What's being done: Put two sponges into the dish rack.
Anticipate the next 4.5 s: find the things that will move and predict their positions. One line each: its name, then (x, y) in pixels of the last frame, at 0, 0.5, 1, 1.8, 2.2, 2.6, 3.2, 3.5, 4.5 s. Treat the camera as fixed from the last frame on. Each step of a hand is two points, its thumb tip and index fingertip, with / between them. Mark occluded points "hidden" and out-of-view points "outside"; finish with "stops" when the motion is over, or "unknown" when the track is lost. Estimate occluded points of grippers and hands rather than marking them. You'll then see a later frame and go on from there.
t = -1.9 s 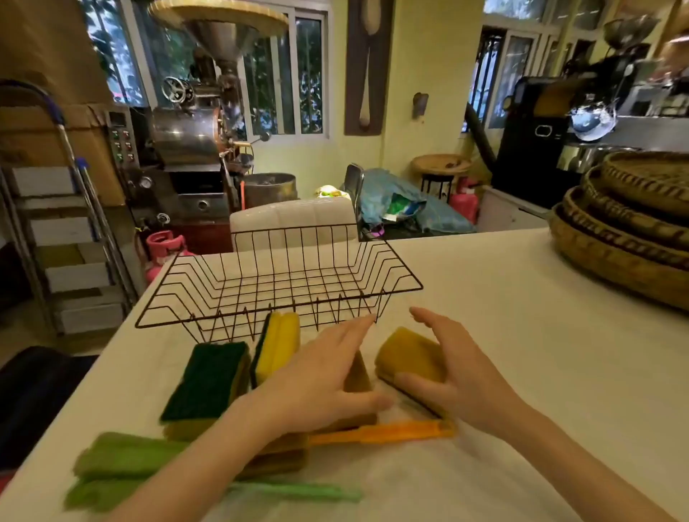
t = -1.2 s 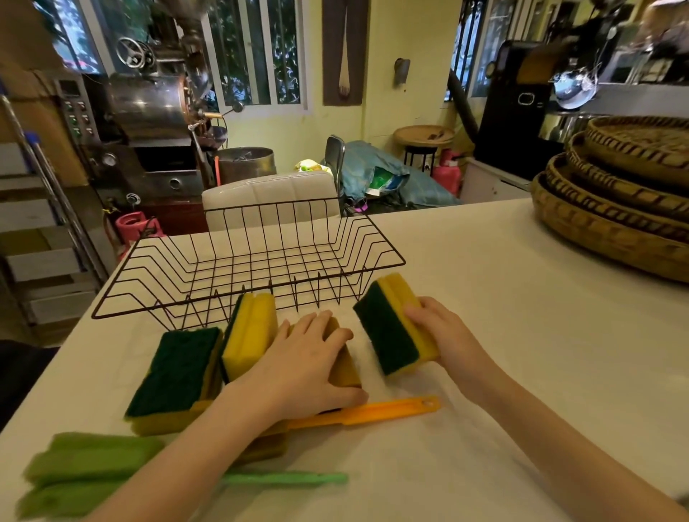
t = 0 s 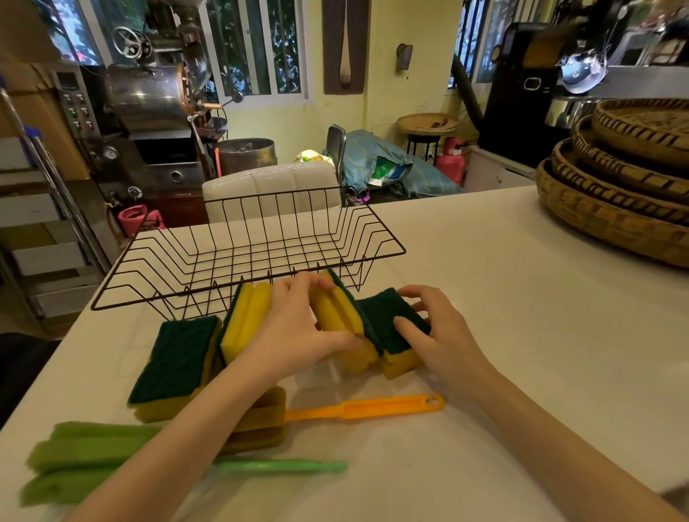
yellow and green sponge: (394, 330) (401, 330) (403, 332) (396, 247) (340, 193) (326, 228) (326, 232) stops
yellow and green sponge: (342, 322) (347, 331) (340, 337) (333, 253) (294, 196) (290, 232) (291, 238) (291, 238) (283, 240)
left hand: (364, 338)/(336, 280) (354, 372)/(324, 287) (354, 357)/(346, 310) (352, 291)/(342, 229) (305, 220)/(300, 180) (300, 249)/(294, 220) (301, 250)/(298, 225) (301, 249)/(298, 224) (234, 248)/(228, 190)
right hand: (396, 312)/(397, 285) (407, 310)/(401, 298) (400, 361)/(382, 321) (399, 284)/(375, 238) (341, 219)/(328, 185) (329, 244)/(316, 220) (328, 247)/(315, 225) (327, 248)/(315, 226) (231, 274)/(227, 201)

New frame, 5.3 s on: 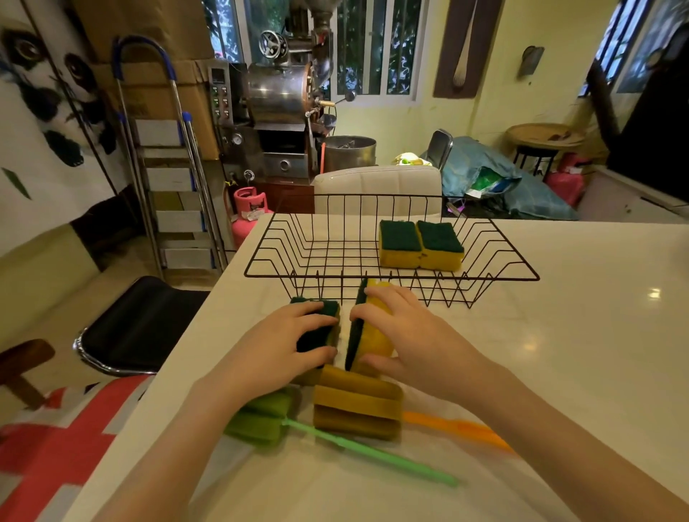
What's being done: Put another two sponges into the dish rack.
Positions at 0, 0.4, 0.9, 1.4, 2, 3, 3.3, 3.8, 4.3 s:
yellow and green sponge: (369, 327) (388, 333) (387, 336) (395, 338) (389, 255) (362, 219) (356, 235) (360, 242) (359, 243)
yellow and green sponge: (312, 336) (313, 336) (309, 337) (307, 337) (314, 252) (324, 244) (320, 247) stops
left hand: (340, 344)/(345, 306) (341, 345)/(348, 307) (315, 355)/(331, 318) (310, 367)/(321, 326) (302, 277)/(306, 234) (323, 254)/(332, 223) (321, 255)/(329, 227) (320, 254)/(332, 229) (325, 252)/(335, 231)
right hand: (354, 353)/(341, 307) (393, 359)/(397, 327) (384, 360)/(368, 316) (392, 359)/(370, 317) (397, 276)/(379, 231) (365, 231)/(362, 195) (359, 246)/(350, 212) (357, 251)/(344, 220) (354, 254)/(341, 226)

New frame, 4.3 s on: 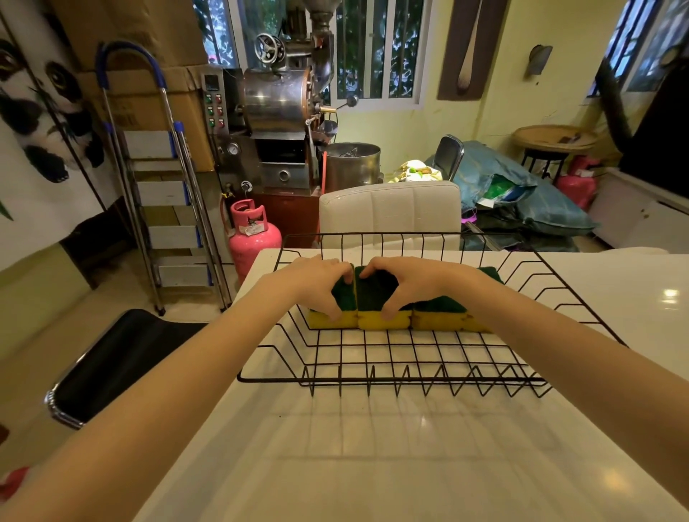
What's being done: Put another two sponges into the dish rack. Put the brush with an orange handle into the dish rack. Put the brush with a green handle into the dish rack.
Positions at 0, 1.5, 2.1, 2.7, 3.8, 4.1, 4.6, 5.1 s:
orange-handled sponge brush: outside outside (528, 515) (421, 314) (392, 337) (395, 345) (404, 344) (404, 344)
left hand: (342, 313)/(352, 282) outside outside/(504, 457) (392, 338)/(399, 283) (367, 344)/(375, 304) (374, 337)/(380, 296) (342, 505)/(350, 366) outside
right hand: (379, 317)/(360, 276) outside outside/(542, 518) (467, 325)/(456, 306) (436, 347)/(426, 337) (423, 334)/(402, 313) (345, 467)/(323, 402) outside

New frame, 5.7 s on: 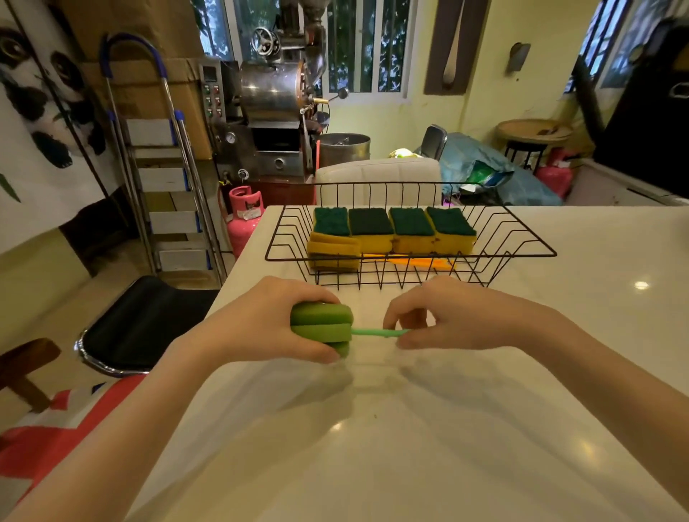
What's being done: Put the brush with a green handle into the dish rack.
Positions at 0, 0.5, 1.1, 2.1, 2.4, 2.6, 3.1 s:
green-handled sponge brush: (375, 333) (399, 210) (446, 148) (424, 241) (420, 254) (419, 264) (417, 263)
left hand: (346, 354)/(355, 305) (383, 224)/(376, 192) (352, 126)/(366, 127) (387, 243)/(400, 237) (398, 252)/(405, 261) (408, 248)/(396, 274) (410, 238)/(396, 266)
right hand: (388, 341)/(377, 332) (413, 212)/(403, 209) (434, 169)/(428, 162) (455, 245)/(438, 230) (458, 255)/(448, 239) (453, 259)/(444, 247) (456, 242)/(445, 235)

